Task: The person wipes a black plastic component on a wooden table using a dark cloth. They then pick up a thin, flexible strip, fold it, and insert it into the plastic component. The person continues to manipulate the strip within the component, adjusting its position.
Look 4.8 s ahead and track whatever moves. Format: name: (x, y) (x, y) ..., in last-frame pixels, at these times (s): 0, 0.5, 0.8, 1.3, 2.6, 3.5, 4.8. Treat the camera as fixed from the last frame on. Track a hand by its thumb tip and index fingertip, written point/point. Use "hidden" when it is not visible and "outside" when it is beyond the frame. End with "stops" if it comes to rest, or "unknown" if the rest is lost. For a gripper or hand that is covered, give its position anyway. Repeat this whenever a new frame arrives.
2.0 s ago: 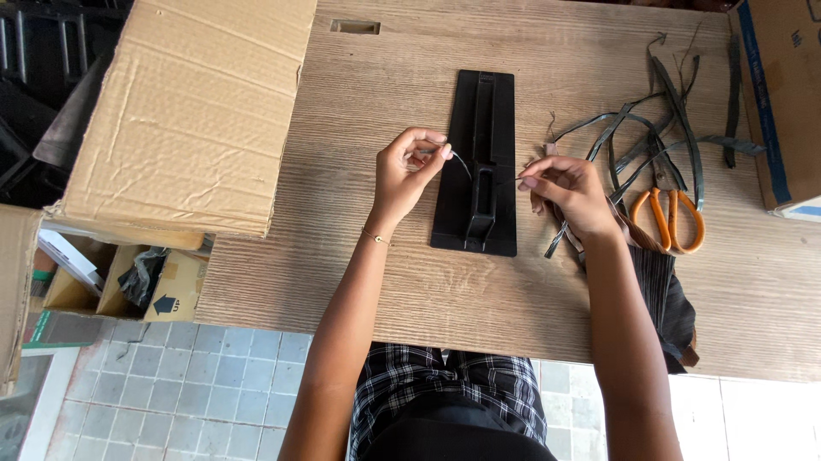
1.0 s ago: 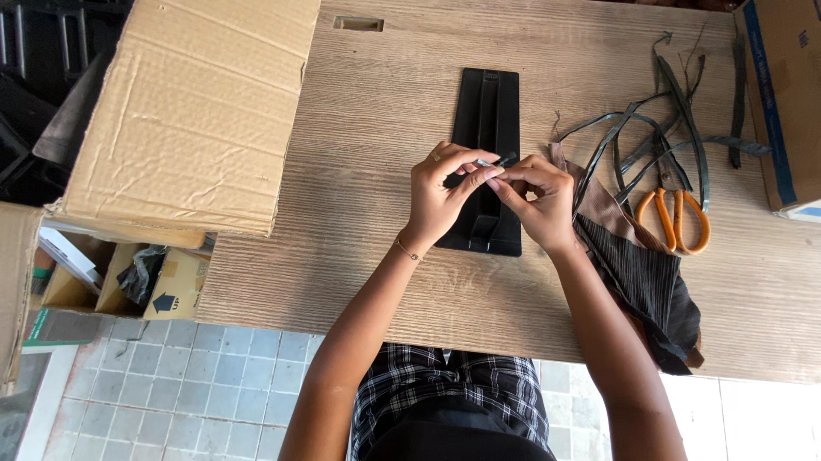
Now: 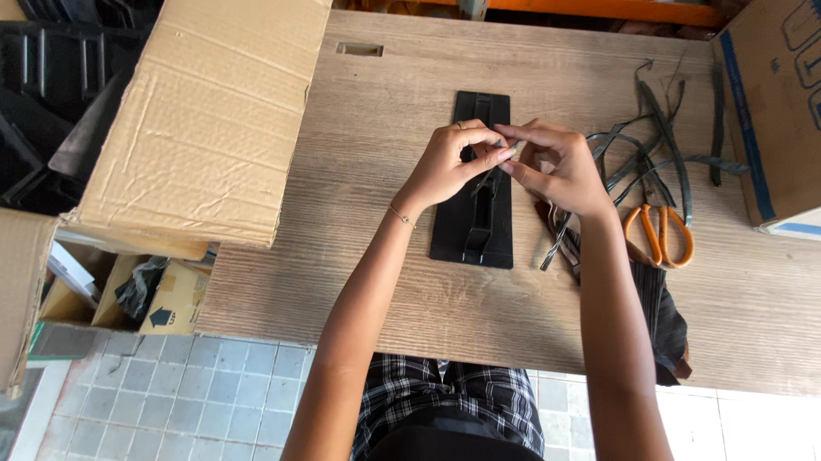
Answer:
left hand: (511, 155)/(510, 148) (513, 160)/(510, 155) (513, 164)/(510, 163) (519, 159)/(516, 157) (508, 148)/(507, 140) (511, 164)/(498, 91) (524, 161)/(502, 66)
right hand: (503, 168)/(503, 130) (502, 149)/(496, 132) (503, 156)/(506, 148) (510, 147)/(520, 145) (491, 152)/(486, 157) (511, 136)/(494, 130) (509, 157)/(502, 147)

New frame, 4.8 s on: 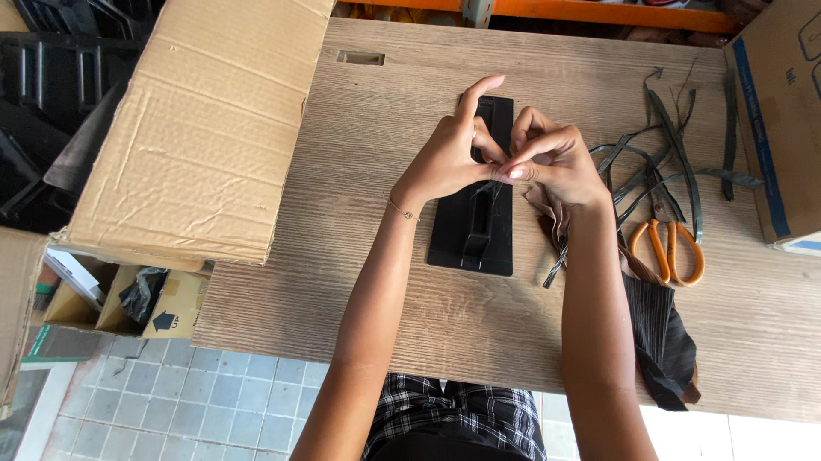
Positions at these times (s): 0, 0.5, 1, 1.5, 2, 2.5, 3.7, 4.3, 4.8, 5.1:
left hand: (524, 178)/(502, 81) (524, 182)/(510, 84) (519, 174)/(505, 87) (522, 168)/(496, 68) (520, 172)/(499, 69) (519, 163)/(494, 67) (521, 155)/(503, 78) (517, 167)/(505, 82) (504, 164)/(501, 96) (493, 169)/(505, 106)
right hand: (510, 174)/(502, 163) (515, 180)/(519, 168) (515, 163)/(505, 160) (507, 156)/(515, 153) (511, 154)/(504, 149) (510, 141)/(522, 145) (511, 141)/(524, 133) (509, 140)/(513, 140) (507, 164)/(511, 167) (495, 184)/(498, 178)

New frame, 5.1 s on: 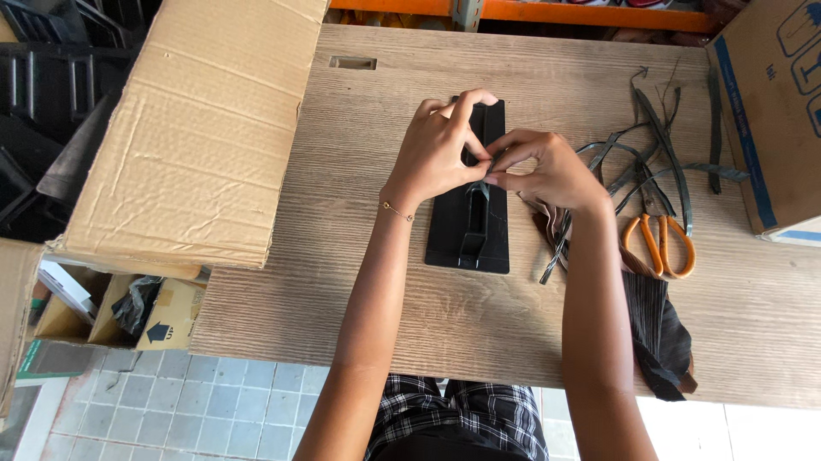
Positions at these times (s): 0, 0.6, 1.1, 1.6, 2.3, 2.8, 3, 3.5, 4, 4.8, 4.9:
thin dark flexible strip: (484, 178) (483, 177) (483, 178) (482, 206) (484, 207) (474, 203) (476, 197) (475, 203) (479, 206) stops
left hand: (484, 168)/(494, 105) (479, 156)/(477, 122) (484, 175)/(470, 159) (475, 199)/(452, 206) (467, 221)/(463, 224) (467, 205)/(445, 213) (474, 199)/(434, 192) (472, 207)/(443, 174) (473, 210)/(442, 187) (467, 204)/(443, 201) (466, 204)/(441, 202)
right hand: (487, 182)/(489, 176) (471, 169)/(494, 154) (474, 190)/(481, 184) (483, 203)/(478, 200) (484, 204)/(478, 170) (477, 198)/(486, 173) (478, 194)/(500, 189) (476, 202)/(519, 196) (484, 198)/(478, 193) (476, 212)/(477, 211) (483, 210)/(485, 211)

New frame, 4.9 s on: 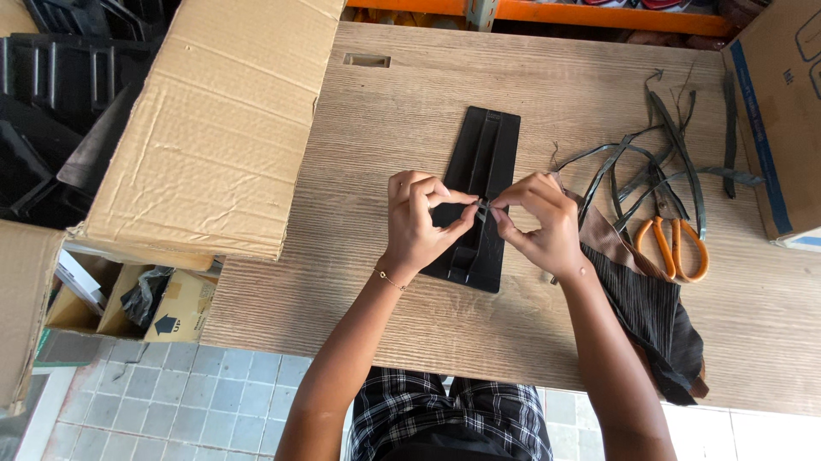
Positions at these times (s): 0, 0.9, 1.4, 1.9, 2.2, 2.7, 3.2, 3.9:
left hand: (475, 202)/(451, 199) (471, 216)/(471, 221) (475, 217)/(471, 223) (473, 222)/(472, 222) (475, 206)/(452, 207) (479, 203)/(451, 183) (490, 211)/(454, 186) (472, 206)/(438, 186)
right hand: (492, 208)/(494, 209) (472, 222)/(469, 202) (480, 228)/(482, 213) (483, 207)/(513, 186) (487, 198)/(541, 192) (495, 200)/(548, 195) (498, 200)/(533, 208) (488, 207)/(527, 181)

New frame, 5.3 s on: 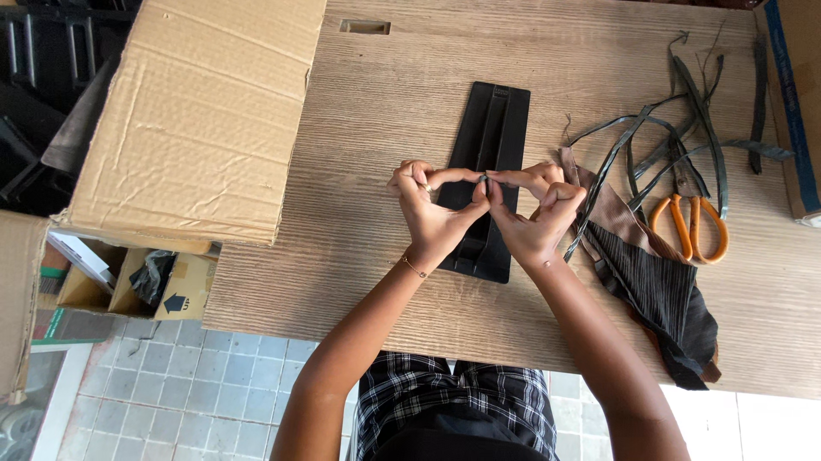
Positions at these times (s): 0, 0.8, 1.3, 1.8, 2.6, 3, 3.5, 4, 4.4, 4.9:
thin dark flexible strip: (486, 181) (491, 182) (499, 182) (488, 198) (488, 200) (489, 200) (495, 198) (497, 195) (495, 189) (488, 179)
left hand: (479, 184)/(436, 181) (488, 194)/(462, 164) (502, 197)/(492, 191) (482, 187)/(481, 183) (490, 191)/(490, 191) (484, 190)/(486, 194) (490, 202)/(491, 197) (496, 197)/(491, 192) (487, 188)/(466, 171) (481, 182)/(465, 169)
right hand: (494, 177)/(530, 200) (501, 178)/(555, 164) (509, 171)/(513, 162) (494, 200)/(500, 209) (478, 195)/(497, 188) (481, 201)/(476, 187) (496, 185)/(505, 170) (495, 184)/(537, 163) (492, 192)/(509, 180) (494, 178)/(523, 165)

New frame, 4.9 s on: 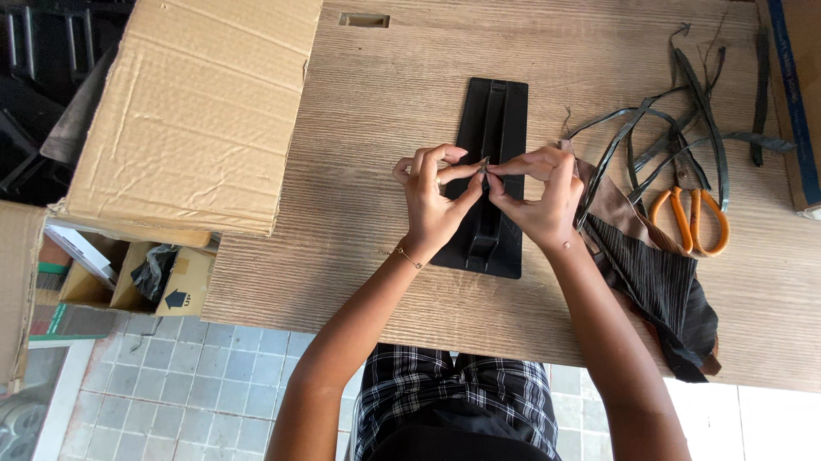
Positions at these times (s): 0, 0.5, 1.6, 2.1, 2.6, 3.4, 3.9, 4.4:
left hand: (479, 173)/(463, 160) (483, 172)/(454, 164) (481, 176)/(450, 140) (479, 169)/(450, 141) (475, 170)/(451, 157) (482, 176)/(449, 154) (476, 171)/(443, 148) (474, 172)/(444, 157)
right hand: (493, 170)/(522, 156) (498, 169)/(534, 183) (494, 166)/(537, 152) (501, 171)/(539, 144) (492, 166)/(520, 160) (502, 168)/(535, 185) (499, 167)/(542, 164) (492, 163)/(526, 157)

